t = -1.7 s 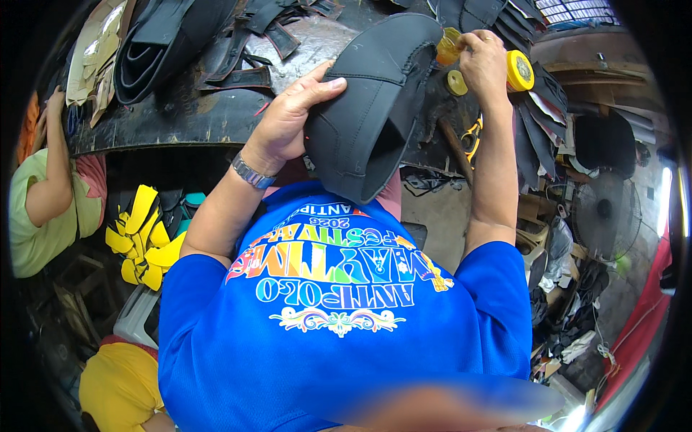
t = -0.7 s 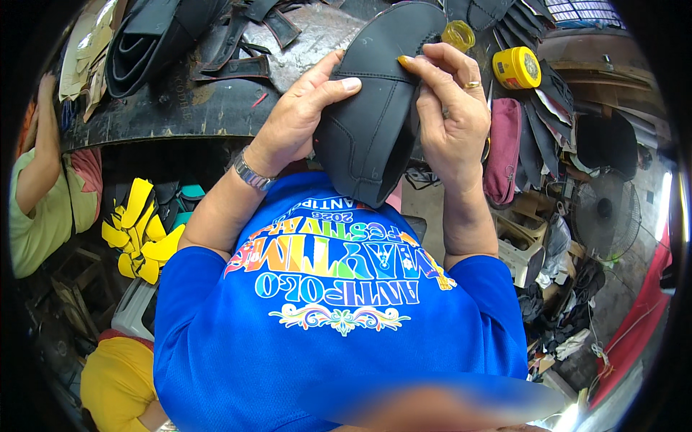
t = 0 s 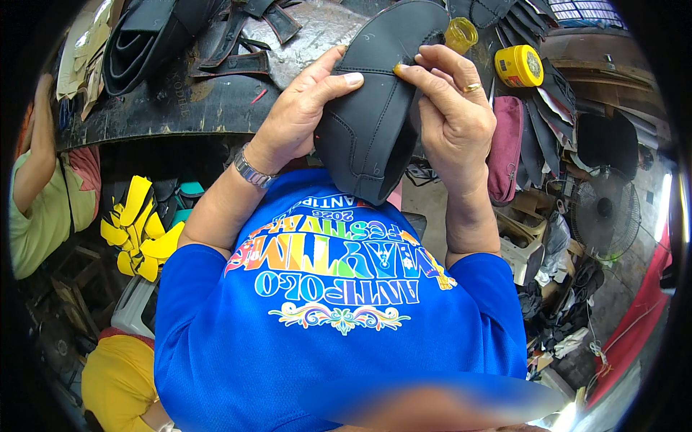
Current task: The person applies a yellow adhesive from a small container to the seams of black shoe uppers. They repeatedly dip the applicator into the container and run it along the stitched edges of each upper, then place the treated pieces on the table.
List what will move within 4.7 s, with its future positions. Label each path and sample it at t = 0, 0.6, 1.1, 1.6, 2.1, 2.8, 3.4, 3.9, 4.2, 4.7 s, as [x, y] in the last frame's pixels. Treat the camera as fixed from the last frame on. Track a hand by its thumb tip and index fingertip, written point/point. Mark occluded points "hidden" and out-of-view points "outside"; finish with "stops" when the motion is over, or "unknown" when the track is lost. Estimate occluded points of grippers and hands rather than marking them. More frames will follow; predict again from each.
black fringed shoe upper: [375, 103] [375, 106] [378, 104] [376, 105] [372, 103] [358, 106] [341, 127] [309, 91] outside outside
left hand: [354, 74]/[365, 49] [361, 77]/[375, 54] [365, 82]/[376, 51] [364, 84]/[376, 53] [358, 82]/[371, 53] [328, 47]/[358, 47] [332, 40]/[361, 47] [285, 19]/[320, 17] [231, 67]/[256, 50] [329, 63]/[345, 53]
right hand: [423, 88]/[403, 69] [421, 97]/[399, 87] [438, 83]/[424, 64] [428, 80]/[412, 63] [427, 94]/[404, 81] [439, 97]/[441, 4] [349, 106]/[282, 75] [325, 58]/[231, 41] unknown

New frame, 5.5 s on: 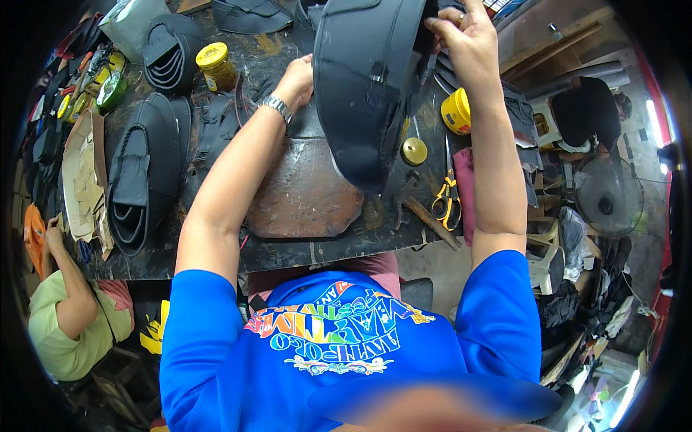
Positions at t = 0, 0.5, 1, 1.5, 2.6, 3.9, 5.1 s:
black fringed shoe upper: [368, 86] [338, 63] [314, 79] [308, 62] stops
black fringed shoe upper: hidden hidden hidden hidden hidden [155, 60] [303, 239]
black shoe upper: [309, 17] [314, 10] [318, 2] [318, 2] [318, 2] [318, 2] hidden
nested black shoe uppers: [173, 52] [173, 52] [173, 52] [173, 52] [92, 169] [128, 191] [128, 191]
left hand: [332, 63]/[338, 59] [238, 73]/[249, 58] [265, 238]/[273, 227] [264, 236]/[258, 225] [244, 250]/[236, 241] [159, 235]/[126, 248] [259, 219]/[269, 203]
right hand: [429, 25]/outside outside [327, 25]/outside [168, 49]/[141, 26] [73, 174]/[26, 165] [176, 59]/[159, 41] [401, 103]/[398, 99]

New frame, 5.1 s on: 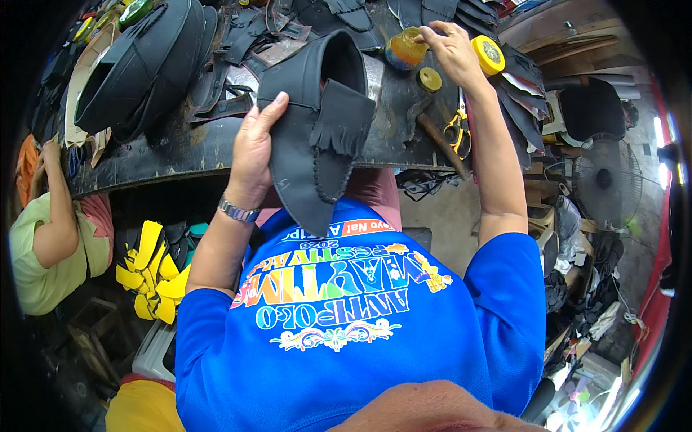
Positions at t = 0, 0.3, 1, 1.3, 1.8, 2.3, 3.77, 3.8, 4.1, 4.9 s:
black fringed shoe upper: [317, 124] [320, 125] [331, 128] [338, 131] [336, 132] [336, 139] [327, 100] [327, 101] [330, 101] [337, 107]
left hand: [276, 94]/[288, 85] [276, 97]/[298, 91] [294, 83]/[324, 79] [303, 80]/[333, 76] [305, 83]/[331, 78] [304, 84]/[325, 79] [287, 100]/[308, 90] [288, 98]/[310, 88] [291, 93]/[321, 83] [308, 88]/[332, 81]
right hand: [422, 32]/[419, 35] [407, 29]/[412, 36] [424, 78]/[410, 58] [379, 96]/[352, 84] [372, 100]/[344, 90] [370, 111]/[341, 108] [438, 25]/[430, 16] [430, 26]/[425, 18] [413, 19]/[417, 23] [377, 82]/[351, 69]

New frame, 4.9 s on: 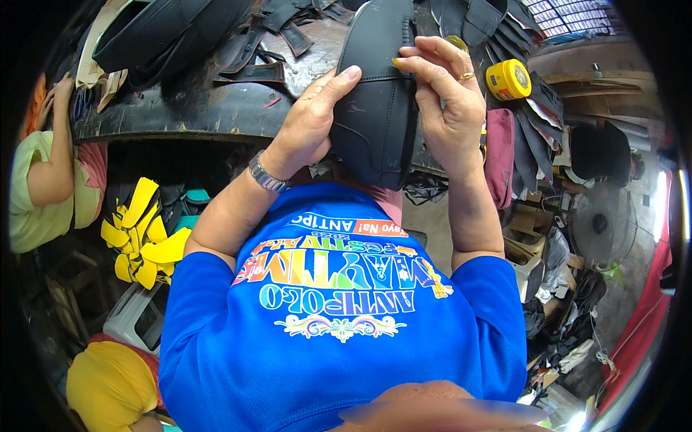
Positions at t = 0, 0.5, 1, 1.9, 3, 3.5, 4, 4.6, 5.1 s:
black fringed shoe upper: [375, 95] [374, 98] [373, 100] [371, 103] [384, 108] [375, 102] [478, 59] [546, 54] [521, 25]
left hand: [352, 69]/[375, 68] [352, 71]/[374, 69] [349, 69]/[371, 68] [343, 60]/[367, 66] [367, 68]/[386, 68] [350, 48]/[381, 58] [304, 50]/[339, 54] [267, 95]/[271, 85] [266, 101]/[267, 89]
right hand: [421, 80]/[401, 61] [418, 82]/[395, 61] [411, 91]/[392, 73] [469, 85]/[478, 51] [437, 97]/[404, 84] [442, 143]/[430, 105] [507, 113]/[593, 84] [583, 49]/[630, 61] unknown

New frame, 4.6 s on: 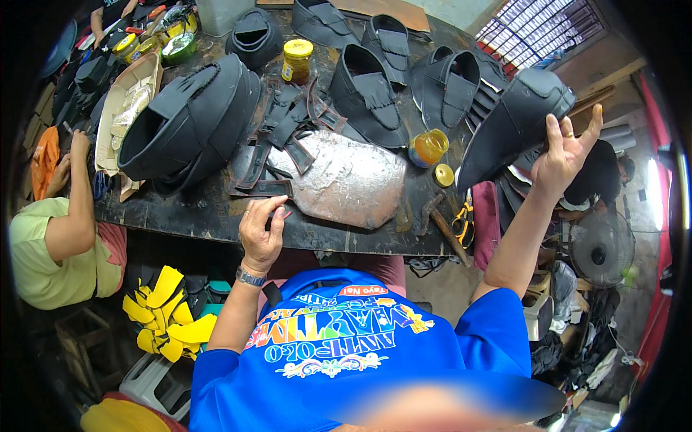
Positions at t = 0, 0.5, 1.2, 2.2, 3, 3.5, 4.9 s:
black fringed shoe upper: [517, 121] [491, 100] [331, 1] [322, 15] hidden hidden hidden
black fringed shoe upper: [254, 36] [254, 36] [254, 36] [242, 42] [363, 136] [354, 240] [366, 247]
left hand: [279, 207]/[282, 198] [279, 212]/[279, 203] [289, 222]/[290, 213] [297, 225]/[298, 212] [342, 192]/[309, 153] [331, 212]/[349, 211] [349, 216]/[370, 220]
right hand: [548, 115]/[594, 104] [520, 82]/[563, 56] outside [253, 48]/[230, 31] [489, 59]/outside [440, 129]/[439, 128] [403, 228]/[387, 224]

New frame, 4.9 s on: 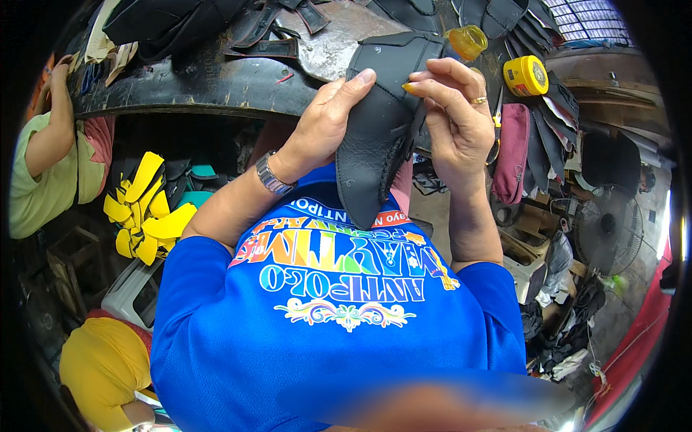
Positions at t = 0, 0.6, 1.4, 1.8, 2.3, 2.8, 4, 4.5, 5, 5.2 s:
black fringed shoe upper: [378, 121] [380, 122] [379, 124] [378, 124] [377, 124] [388, 62] [388, 87] [386, 89] stops
left hand: [365, 72]/[389, 88] [369, 75]/[393, 94] [367, 74]/[390, 95] [367, 73]/[390, 95] [367, 77]/[389, 91] [327, 112]/[391, 80] [355, 62]/[388, 76] [353, 66]/[386, 78] stops
right hand: [429, 103]/[412, 87] [429, 110]/[407, 89] [422, 117]/[401, 101] [416, 121]/[398, 115] [431, 116]/[410, 105] [449, 108]/[558, 47] [496, 47]/[483, 36] [441, 78]/[415, 54] [432, 83]/[407, 59] [425, 88]/[406, 67]

